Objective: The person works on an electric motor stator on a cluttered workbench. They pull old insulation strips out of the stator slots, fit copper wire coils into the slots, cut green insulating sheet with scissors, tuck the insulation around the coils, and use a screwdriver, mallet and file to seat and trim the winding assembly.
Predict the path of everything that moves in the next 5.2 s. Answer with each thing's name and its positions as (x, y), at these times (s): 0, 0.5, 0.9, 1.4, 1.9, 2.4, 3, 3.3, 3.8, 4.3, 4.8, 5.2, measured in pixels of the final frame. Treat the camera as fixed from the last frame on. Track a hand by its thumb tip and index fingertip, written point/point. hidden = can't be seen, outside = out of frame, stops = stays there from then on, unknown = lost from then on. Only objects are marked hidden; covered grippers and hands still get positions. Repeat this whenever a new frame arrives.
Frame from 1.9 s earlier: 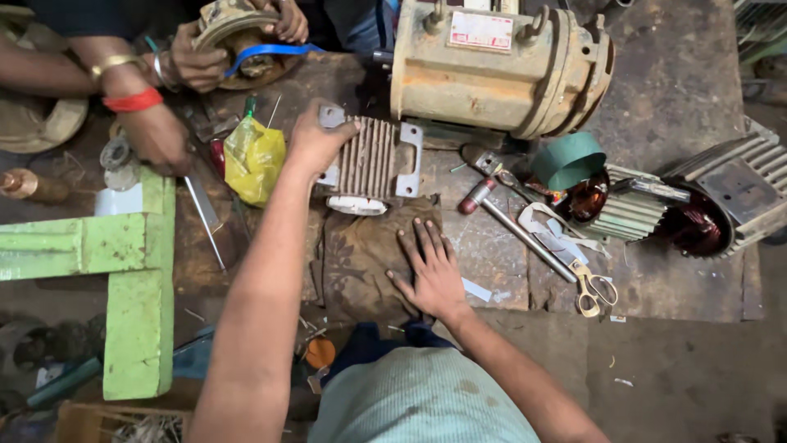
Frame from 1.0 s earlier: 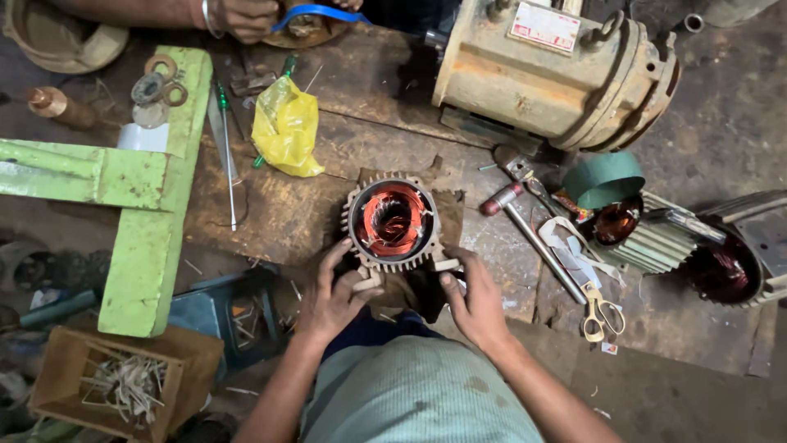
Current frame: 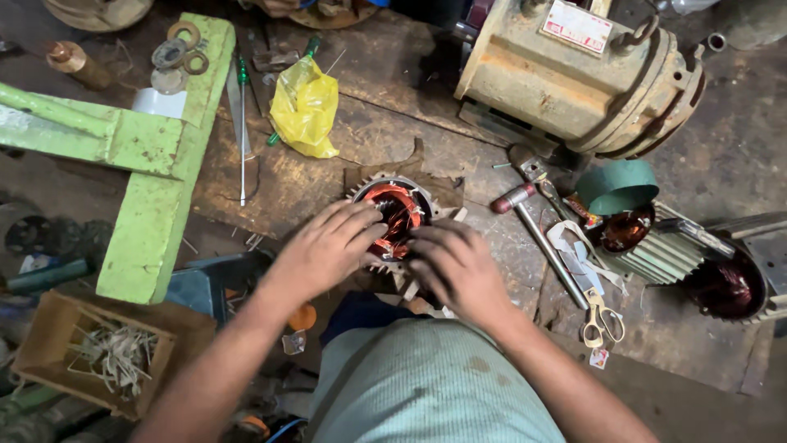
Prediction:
long green-handled screwdriver: (242, 123) (242, 123) (242, 123) (242, 123) (242, 123) (242, 123) (242, 123) (242, 123) (206, 77) (571, 285) (677, 371) (575, 324)
left hand: (374, 263)/(380, 226) (354, 265)/(374, 230) (375, 213)/(393, 200) (398, 209)/(409, 204) (406, 198)/(421, 164) (418, 194)/(426, 176) (268, 150)/(256, 133) (244, 144)/(224, 142) (199, 140)/(195, 133) (403, 306)/(407, 288) (307, 172)/(265, 126) (394, 259)/(399, 191)
right hand: (415, 264)/(415, 241) (366, 270)/(383, 235) (403, 222)/(426, 198) (399, 228)/(416, 209) (410, 219)/(449, 198) (421, 209)/(452, 196) (436, 249)/(453, 219) (446, 254)/(461, 221) (485, 259)/(494, 231) (514, 282)/(496, 250) (601, 307)/(630, 305) (495, 285)/(514, 273)

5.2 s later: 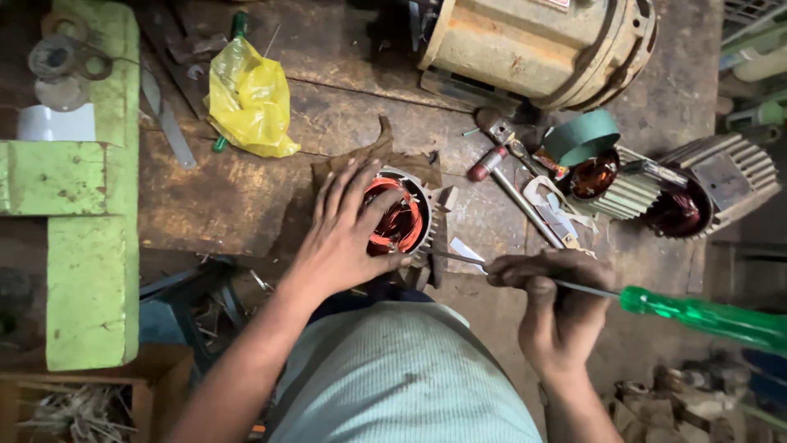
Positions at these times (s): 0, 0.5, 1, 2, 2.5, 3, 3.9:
long green-handled screwdriver: (615, 295) (565, 316) (518, 220) (537, 359) (525, 357) (474, 191) (524, 186)
left hand: (406, 260)/(399, 188) (405, 251)/(396, 183) (398, 261)/(390, 226) (375, 256)/(390, 238) (371, 252)/(384, 238) (364, 249)/(379, 237) (369, 258)/(385, 245)
right hand: (538, 275)/(551, 259) (527, 297)/(525, 288) (457, 240)/(460, 230) (495, 327)/(484, 320) (497, 335)/(489, 327) (436, 221)/(438, 208) (484, 199)/(468, 202)

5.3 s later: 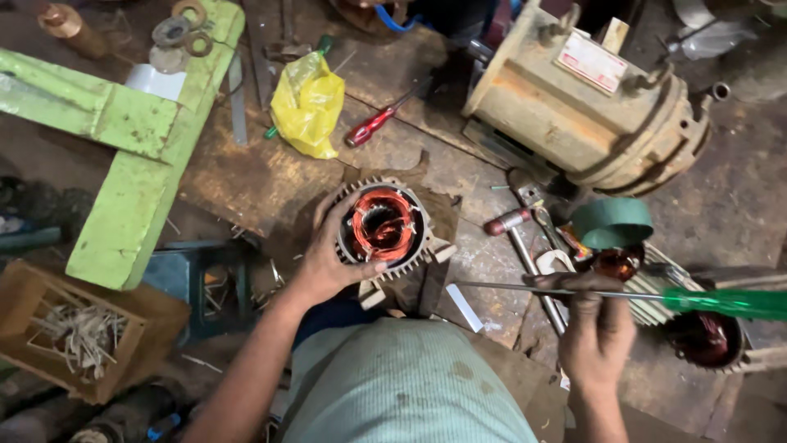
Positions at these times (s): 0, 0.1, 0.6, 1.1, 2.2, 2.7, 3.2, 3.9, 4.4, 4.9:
finned motor stator with copper coils: (381, 229) (378, 229) (370, 217) (366, 213) (369, 213) (377, 217) (376, 220) (375, 225) (378, 230) (387, 243)
long green-handled screwdriver: (639, 297) (634, 285) (525, 146) (487, 82) (471, 276) (544, 174) (489, 303) (621, 280) (467, 236) (475, 245)
left hand: (385, 269)/(352, 195) (378, 268)/(348, 195) (366, 205)/(355, 180) (363, 202)/(352, 178) (360, 200)/(353, 182) (366, 204)/(367, 182) (371, 199)/(366, 184) (358, 209)/(355, 191) (379, 249)/(370, 220) (408, 237)/(389, 233)
right hand: (587, 289)/(572, 285) (597, 274)/(578, 273) (452, 137)/(451, 141) (405, 100)/(408, 113) (430, 211)/(426, 216) (501, 165)/(495, 174) (450, 251)/(452, 250) (548, 246)/(539, 240) (476, 272)/(486, 247) (501, 289)/(510, 265)

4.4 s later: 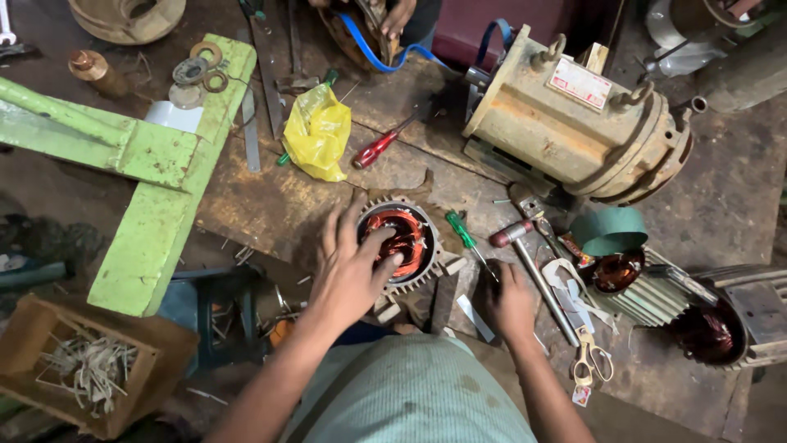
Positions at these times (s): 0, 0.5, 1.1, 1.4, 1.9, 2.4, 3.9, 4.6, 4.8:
long green-handled screwdriver: (475, 249) (485, 258) stops
left hand: (396, 261)/(386, 235) (427, 248)/(406, 245) (435, 265)/(413, 256) (384, 243)/(375, 239) (385, 263)/(362, 263) (338, 287)/(339, 257) (268, 275)/(302, 228) (344, 194)/(362, 187) (328, 222)/(365, 223)
right hand: (486, 282)/(494, 257) (512, 297)/(519, 273) (416, 291)/(427, 239) (408, 272)/(428, 258) (410, 296)/(425, 270) (405, 298)/(423, 272) (441, 285)/(458, 262) (459, 289)/(477, 268) (478, 289)/(497, 266)

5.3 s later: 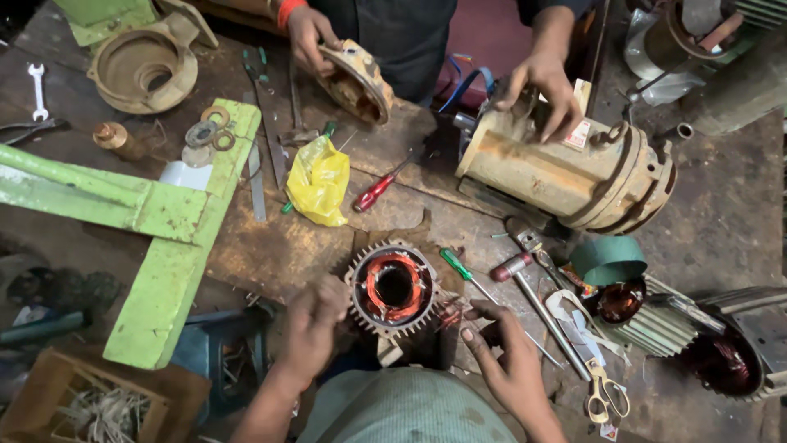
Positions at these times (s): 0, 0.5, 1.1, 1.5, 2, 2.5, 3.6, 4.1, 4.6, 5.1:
left hand: (336, 288)/(338, 306) (204, 298)/(222, 278) (363, 330)/(359, 319) (399, 340)/(380, 298) (392, 329)/(396, 302) (392, 385)/(397, 359) (325, 382)/(335, 371) (337, 251)/(350, 241) (424, 281)/(443, 266) (409, 204)/(402, 198)
right hand: (466, 336)/(476, 306) (505, 345)/(514, 323) (500, 358)/(504, 336) (462, 373)/(468, 353) (446, 361)/(458, 341) (412, 319)/(432, 286) (445, 290)/(445, 275) (442, 318)/(456, 300) (431, 304)/(437, 296) (435, 314)/(428, 308)

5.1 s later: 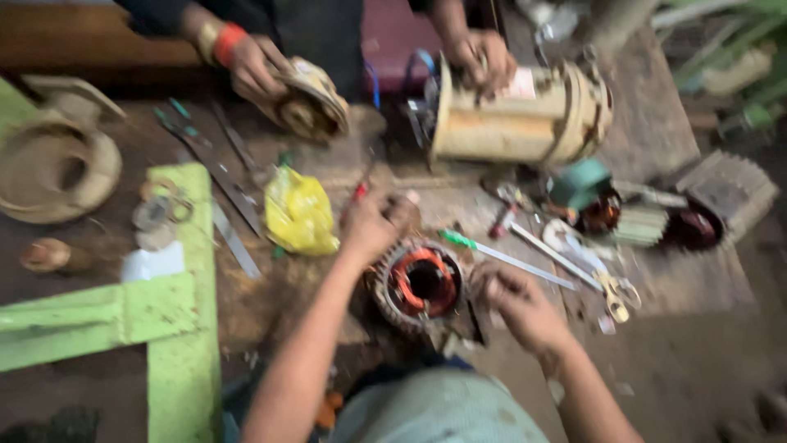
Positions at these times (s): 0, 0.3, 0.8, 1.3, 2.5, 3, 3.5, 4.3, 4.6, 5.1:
curled green insulating sheet: (579, 185) (579, 185) (579, 185) (579, 185) (579, 185) (579, 185) (579, 185) (575, 238) (560, 275) (483, 351)
left hand: (414, 201)/(401, 198) (449, 229)/(430, 218) (344, 188)/(327, 190) (389, 307)/(387, 298) (414, 284)/(408, 278) (453, 325)/(439, 298) (448, 329)/(467, 300) (623, 304)/(606, 272) (612, 332)/(575, 312) (465, 346)/(456, 337)
right hand: (484, 289)/(473, 287) (478, 321)/(471, 314) (601, 283)/(559, 276) (472, 274)/(465, 264) (449, 275)/(445, 269) (463, 320)/(458, 289) (552, 242)/(566, 215) (654, 250)/(639, 234) (609, 298)/(605, 257) (527, 337)/(520, 319)

